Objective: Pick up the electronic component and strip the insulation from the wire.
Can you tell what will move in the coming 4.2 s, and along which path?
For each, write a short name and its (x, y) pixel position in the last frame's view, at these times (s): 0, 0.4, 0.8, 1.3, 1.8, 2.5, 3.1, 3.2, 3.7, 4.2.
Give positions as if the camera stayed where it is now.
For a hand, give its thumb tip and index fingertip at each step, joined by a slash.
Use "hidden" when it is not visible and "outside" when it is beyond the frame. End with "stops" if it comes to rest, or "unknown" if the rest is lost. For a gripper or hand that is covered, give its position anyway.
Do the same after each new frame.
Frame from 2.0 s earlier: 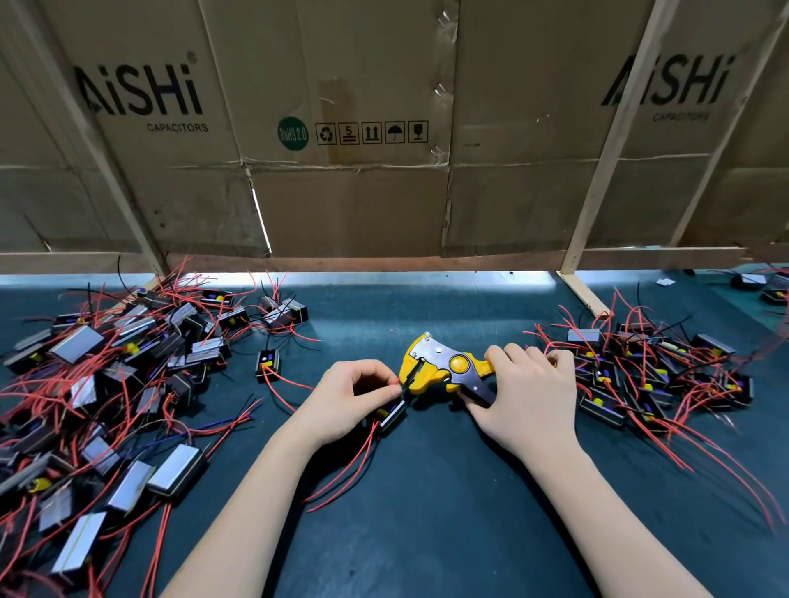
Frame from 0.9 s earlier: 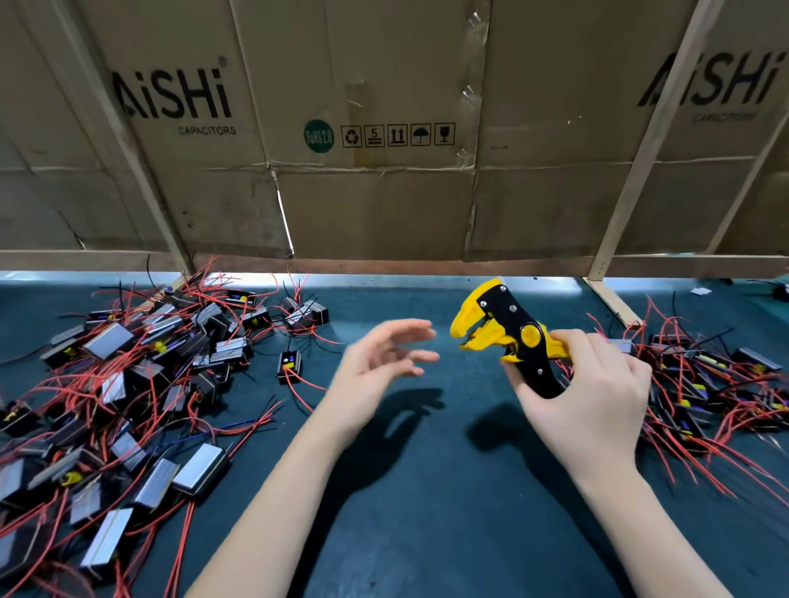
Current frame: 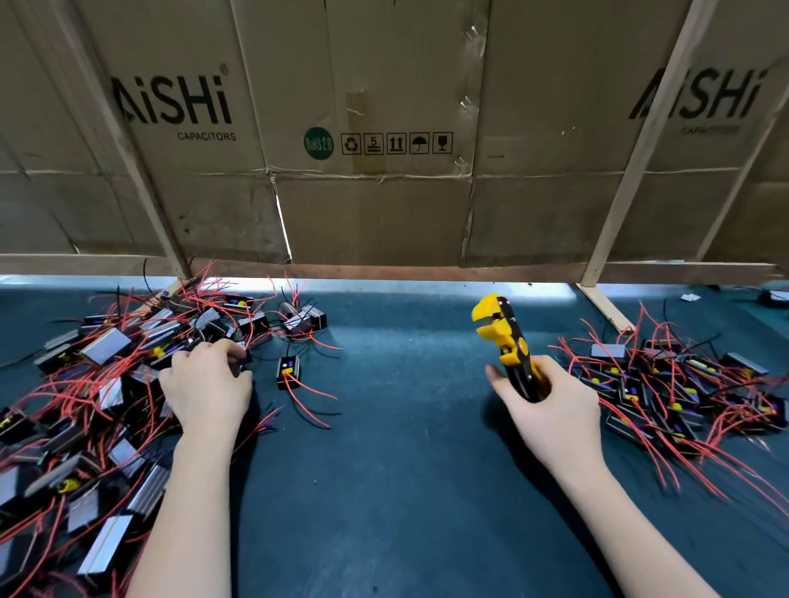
yellow and black wire stripper: (509, 342) (540, 332) (565, 327) (561, 330) (492, 360) stops
black and silver wired component: (234, 363) (238, 361) (236, 351) (425, 423) (420, 420) (307, 371) (348, 356) (352, 354) (361, 337) (368, 322)
black wired component with white label: (288, 370) (288, 370) (288, 370) (288, 370) (288, 370) (307, 364) (323, 358) (331, 351) (378, 311) (377, 309)
left hand: (240, 371)/(240, 357) (225, 375)/(230, 362) (241, 345)/(231, 337) (426, 413)/(419, 408) (418, 395)/(416, 399) (281, 351)/(261, 345) (336, 358)/(312, 344) (361, 358)/(334, 336) (377, 306)/(370, 287) (292, 314)/(285, 309)
right hand: (491, 369)/(514, 385) (517, 354)/(535, 389) (533, 348)/(535, 374) (527, 350)/(536, 377) (491, 393)/(536, 395) stops

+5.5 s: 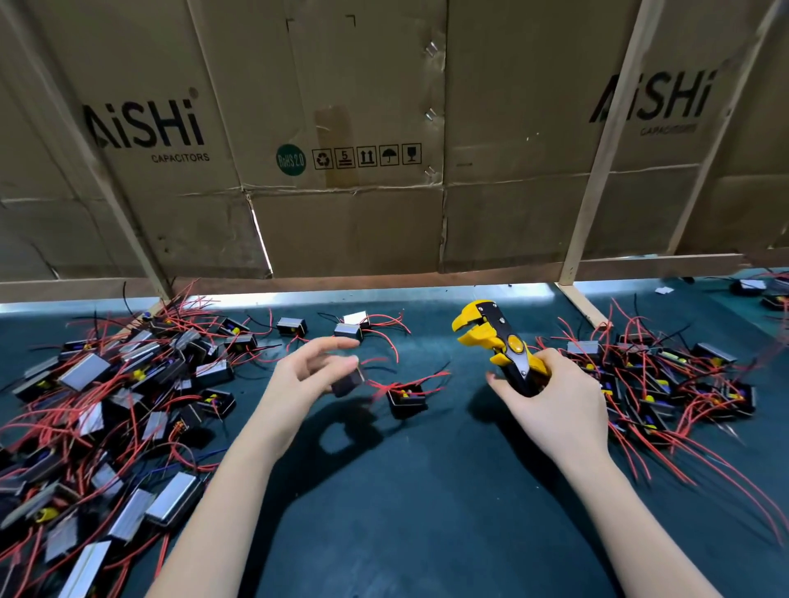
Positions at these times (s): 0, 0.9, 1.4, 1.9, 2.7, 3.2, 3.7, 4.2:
yellow and black wire stripper: (501, 340) (485, 351) (477, 357) (463, 364) (457, 372) (461, 371) (462, 372) (478, 363)
black wired component: (407, 398) (405, 409) (387, 433) (363, 407) (364, 401) (366, 405) (365, 406) (377, 423)
black and silver wired component: (346, 380) (235, 374) stops
left hand: (363, 371)/(360, 349) (406, 404)/(400, 357) (408, 400)/(407, 402) (399, 396)/(405, 406) (398, 399)/(401, 412) (400, 402)/(403, 414) (400, 404)/(402, 414) (392, 394)/(391, 371)
right hand: (490, 372)/(524, 382) (482, 384)/(522, 391) (480, 393)/(518, 381) (477, 401)/(518, 385) (472, 407)/(510, 404) (478, 407)/(516, 394) (476, 401)/(513, 404) (480, 393)/(525, 385)

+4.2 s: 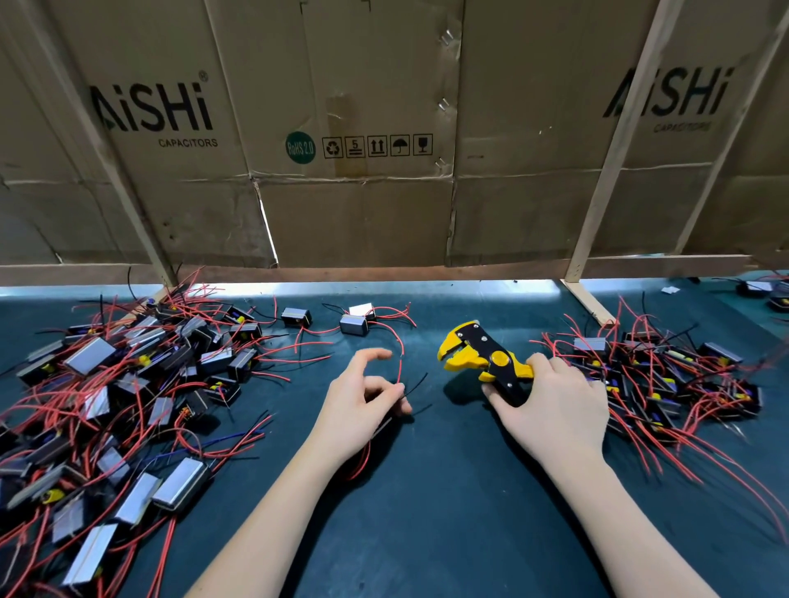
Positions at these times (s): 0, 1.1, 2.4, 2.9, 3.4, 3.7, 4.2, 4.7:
yellow and black wire stripper: (485, 356) (471, 362) (460, 362) (496, 342) (535, 323) (515, 326) (474, 354) (461, 360)
black and silver wired component: (243, 361) (243, 361) (249, 357) (268, 370) (384, 401) (386, 400) (364, 390) (371, 393)
left hand: (398, 385)/(398, 363) (407, 398)/(417, 400) (251, 370)/(231, 353) (278, 370)/(261, 355) (372, 379)/(361, 391) (382, 384)/(397, 382) (398, 383)/(406, 395) (404, 387)/(411, 401)
right hand: (486, 387)/(532, 380) (479, 393)/(515, 398) (452, 404)/(474, 399) (483, 371)/(515, 379) (503, 346)/(509, 370) (490, 356)/(494, 370) (479, 389)/(530, 381) (472, 392)/(521, 381)

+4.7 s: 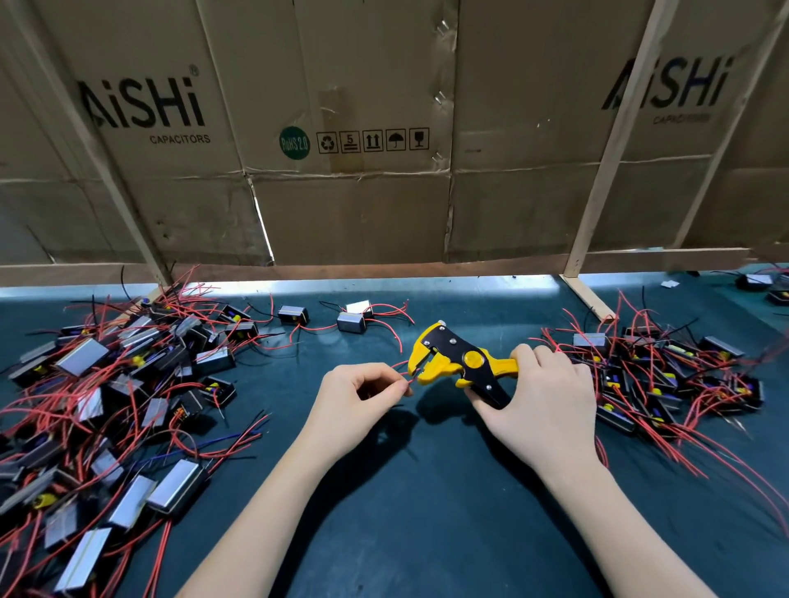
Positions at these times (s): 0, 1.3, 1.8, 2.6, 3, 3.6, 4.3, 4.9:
yellow and black wire stripper: (460, 358) (462, 357) (457, 360) (460, 357) (489, 337) (520, 314) (497, 358) (473, 349)
black and silver wired component: (369, 392) (371, 423) (370, 424) (368, 426) (374, 417) (522, 399) hidden hidden
black wired component with yellow spot: (218, 391) (218, 391) (218, 391) (218, 391) (218, 391) (298, 392) (390, 394) (386, 406)
left hand: (401, 385)/(409, 399) (400, 387)/(392, 415) (401, 385)/(390, 415) (402, 388)/(393, 414) (392, 386)/(384, 382) (246, 381)/(208, 367) (358, 383)/(385, 374) (392, 387)/(391, 386)
right hand: (470, 389)/(520, 378) (473, 386)/(522, 371) (466, 397)/(514, 390) (468, 386)/(517, 377) (493, 362)/(534, 352) (511, 346)/(547, 330) (502, 387)/(534, 361) (500, 380)/(525, 360)

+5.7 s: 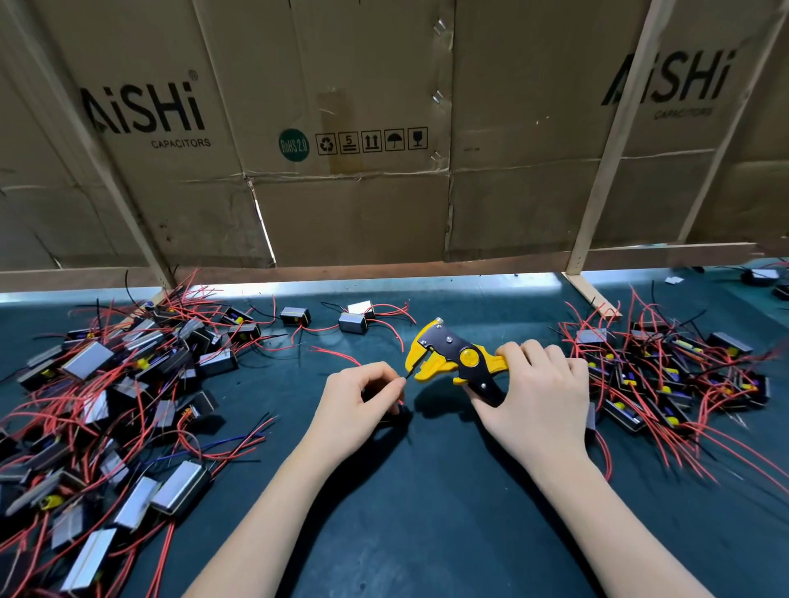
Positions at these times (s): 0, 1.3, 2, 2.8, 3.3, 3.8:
yellow and black wire stripper: (455, 354) (465, 358) (459, 362) (456, 358) (507, 314) (542, 331)
black wired component with yellow spot: (387, 412) (364, 404) (379, 417) (380, 422) (383, 398) hidden
left hand: (399, 383)/(400, 402) (397, 415)/(399, 411) (401, 384)/(400, 401) (404, 385)/(401, 404) (417, 412)/(399, 386) (252, 349)/(237, 324)
right hand: (474, 381)/(511, 369) (476, 388)/(517, 375) (476, 392)/(516, 383) (475, 397)/(511, 395) (500, 342)/(536, 332) (507, 346)/(532, 351)

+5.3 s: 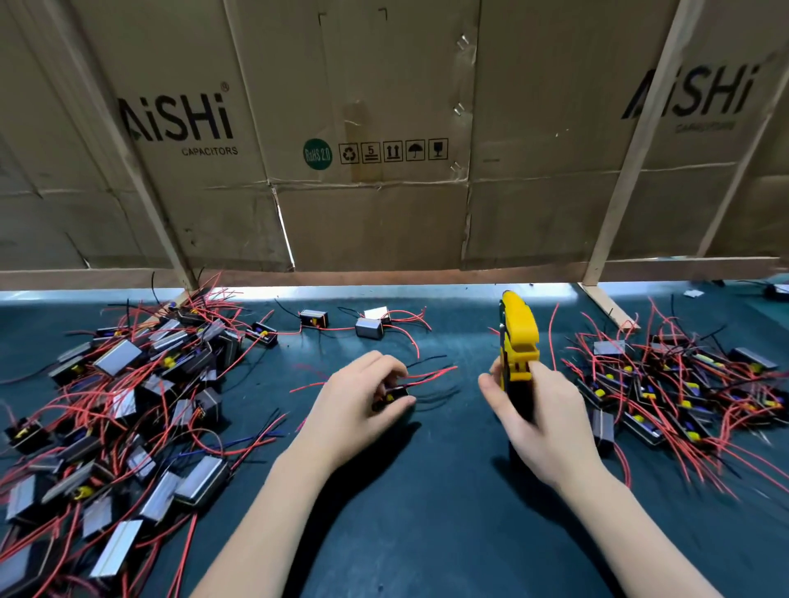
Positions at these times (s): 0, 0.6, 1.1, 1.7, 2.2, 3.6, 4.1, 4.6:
yellow and black wire stripper: (518, 345) (506, 349) (508, 342) (513, 349) (584, 400) (483, 360) (482, 364) (451, 375)
black wired component: (392, 393) (394, 402) (394, 402) (388, 397) (388, 394) (396, 435) (390, 439) hidden
black wired component: hidden (363, 377) (282, 369) stops
left hand: (414, 400)/(404, 380) (336, 336)/(346, 330) (371, 358)/(360, 315) (416, 385)/(422, 390) (407, 382)/(404, 391) (419, 389)/(419, 398) (415, 391)/(414, 402) (426, 370)/(420, 396)
right hand: (484, 378)/(496, 392) (482, 383)/(491, 407) (479, 375)/(515, 396) (517, 377)/(561, 384) (513, 366)/(542, 350) (483, 393)/(529, 398) (483, 399)/(530, 395) (466, 395)/(495, 373)

